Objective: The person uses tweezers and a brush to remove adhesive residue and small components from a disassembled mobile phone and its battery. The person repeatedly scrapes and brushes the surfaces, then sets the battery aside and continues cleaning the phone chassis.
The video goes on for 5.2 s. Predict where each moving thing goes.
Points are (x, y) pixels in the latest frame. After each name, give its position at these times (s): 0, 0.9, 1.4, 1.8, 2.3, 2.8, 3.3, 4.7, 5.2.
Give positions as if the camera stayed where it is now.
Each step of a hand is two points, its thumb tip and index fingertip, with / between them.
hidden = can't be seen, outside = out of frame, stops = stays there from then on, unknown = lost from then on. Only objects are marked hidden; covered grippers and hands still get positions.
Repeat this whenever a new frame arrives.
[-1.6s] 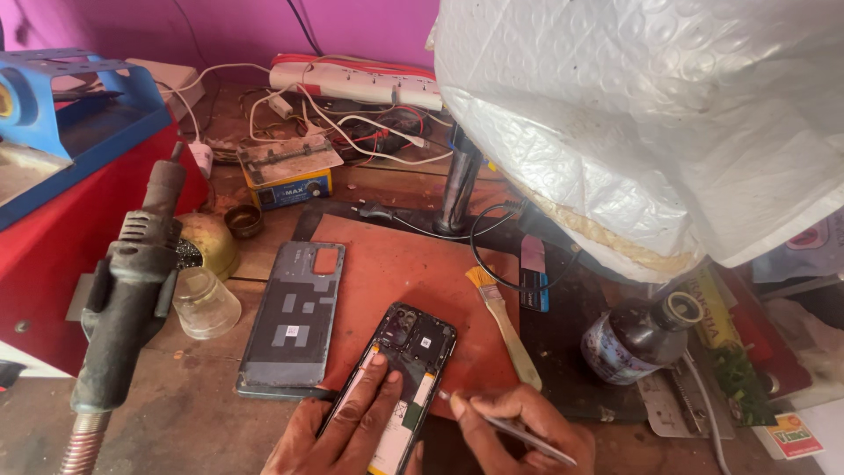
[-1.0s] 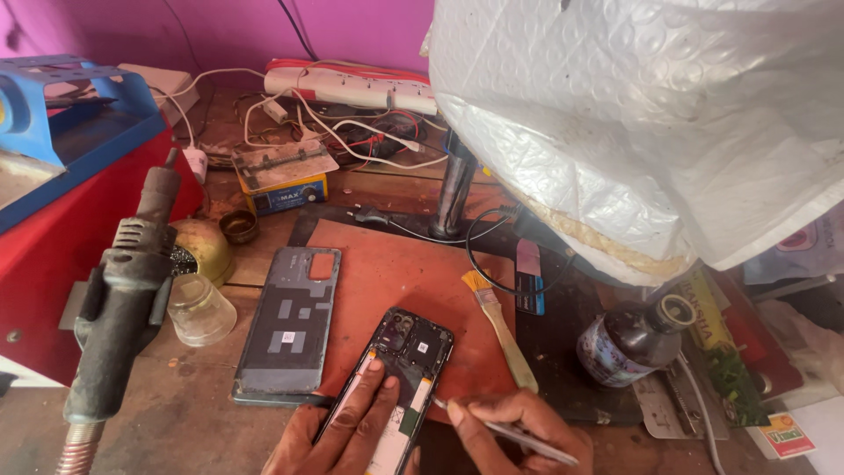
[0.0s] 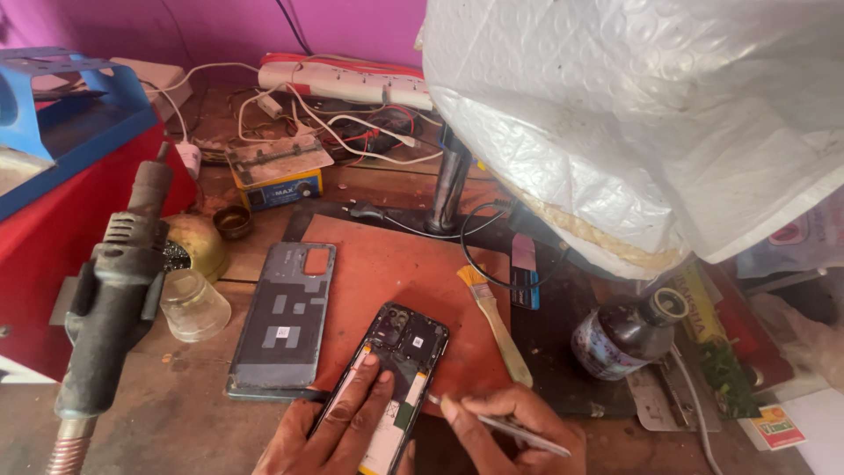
opened black smartphone: (386, 388) (388, 389) (392, 389) (392, 389) (390, 389) (377, 402) (375, 406) (385, 411) (382, 418)
curved metal tweezers: (502, 425) (503, 423) (506, 411) (508, 424) (502, 424) (484, 350) (476, 340) stops
small brush with pale green handle: (493, 323) (493, 323) (493, 323) (493, 323) (493, 323) (493, 323) (493, 322) (485, 413) outside
left hand: (393, 433)/(380, 376) (394, 433)/(380, 376) (397, 437)/(382, 377) (399, 437)/(384, 375) (383, 426)/(379, 374) (390, 447)/(373, 380) (391, 455)/(368, 389) (397, 464)/(374, 395) (389, 470)/(371, 392)
right hand: (459, 407)/(471, 410) (461, 404)/(473, 408) (465, 394)/(474, 399) (460, 400)/(471, 405) (459, 405)/(470, 411) (472, 365)/(486, 338) (502, 350)/(511, 334) (531, 450)/(500, 420) outside/(482, 458)

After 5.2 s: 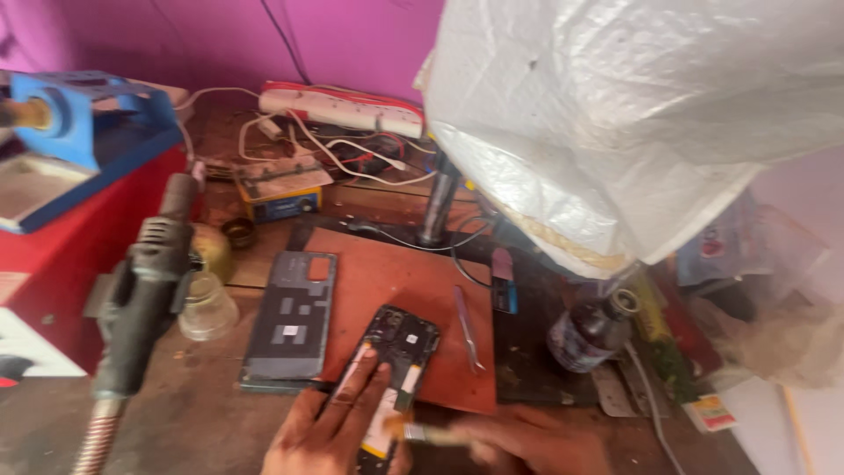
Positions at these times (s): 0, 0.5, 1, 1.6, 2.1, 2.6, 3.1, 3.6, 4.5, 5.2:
opened black smartphone: (388, 385) (392, 372) (388, 378) (382, 372) (379, 378) (388, 379) (382, 363) (391, 367) (396, 361) (400, 359)
small brush with pale green handle: (442, 435) (460, 405) (415, 435) (407, 464) (440, 445) (421, 424) (425, 420) (438, 422) (458, 435) (457, 422)
left hand: (393, 428)/(378, 363) (388, 421)/(382, 359) (376, 429)/(373, 343) (351, 421)/(363, 360) (362, 436)/(361, 365) (367, 429)/(371, 369) (397, 446)/(374, 373) (403, 452)/(381, 378) (379, 414)/(386, 387) (379, 404)/(383, 383)
right hand: (489, 442)/(471, 415) (496, 455)/(476, 421) (452, 460)/(440, 439) outside/(442, 460) (481, 469)/(451, 432) (455, 407)/(454, 396) (481, 407)/(455, 401) (478, 410)/(464, 398) (486, 424)/(476, 418) (461, 439)/(458, 439)

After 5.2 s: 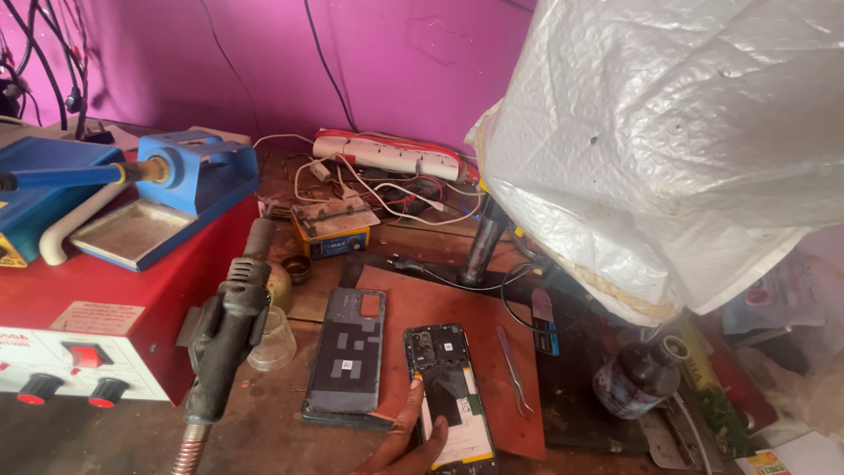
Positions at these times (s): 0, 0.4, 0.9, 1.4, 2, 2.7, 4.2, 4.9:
small brush with pale green handle: (501, 467) (500, 459) (430, 359) (398, 341) (402, 343) (406, 341) (525, 458) (623, 444)
left hand: (429, 444)/(433, 423) (426, 446)/(433, 431) (430, 445)/(414, 413) (437, 451)/(425, 439) (440, 462)/(440, 454) (440, 454)/(432, 455) (433, 466)/(438, 452) (443, 453)/(422, 428)
right hand: outside (496, 474)/outside (458, 369)/(446, 360) (439, 331)/(423, 325) (439, 316)/(429, 313) (435, 313)/(428, 318) (551, 445)/(544, 436) (701, 467)/(690, 434)

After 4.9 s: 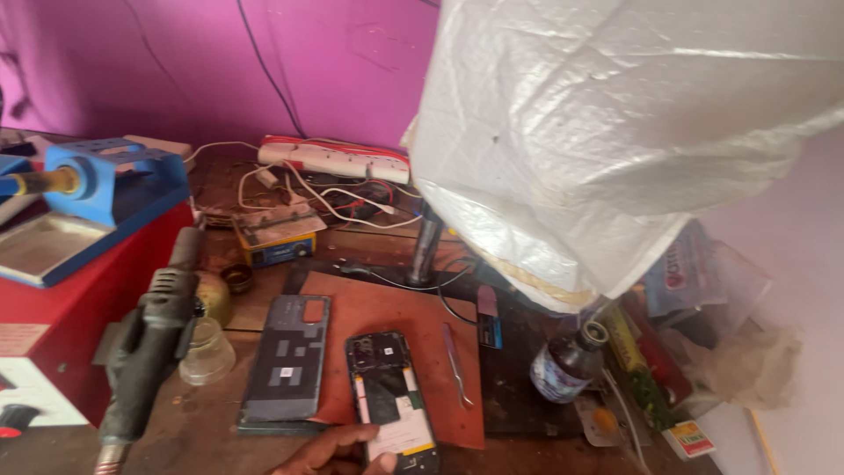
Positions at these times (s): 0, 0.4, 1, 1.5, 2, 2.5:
curved metal tweezers: (455, 364) (455, 364) (455, 364) (431, 352) (495, 404) (497, 405)
small brush with pale green handle: (553, 423) (595, 415) stops
left hand: (388, 449)/(369, 427) (381, 442)/(360, 419) (362, 445)/(342, 409) (340, 430)/(330, 412) (344, 425)/(330, 408) (365, 442)/(367, 413)
right hand: (629, 439)/(618, 409) (619, 435)/(601, 397) (459, 373)/(484, 384) (435, 375)/(446, 361) (484, 433)/(490, 411) (472, 411)/(473, 393)

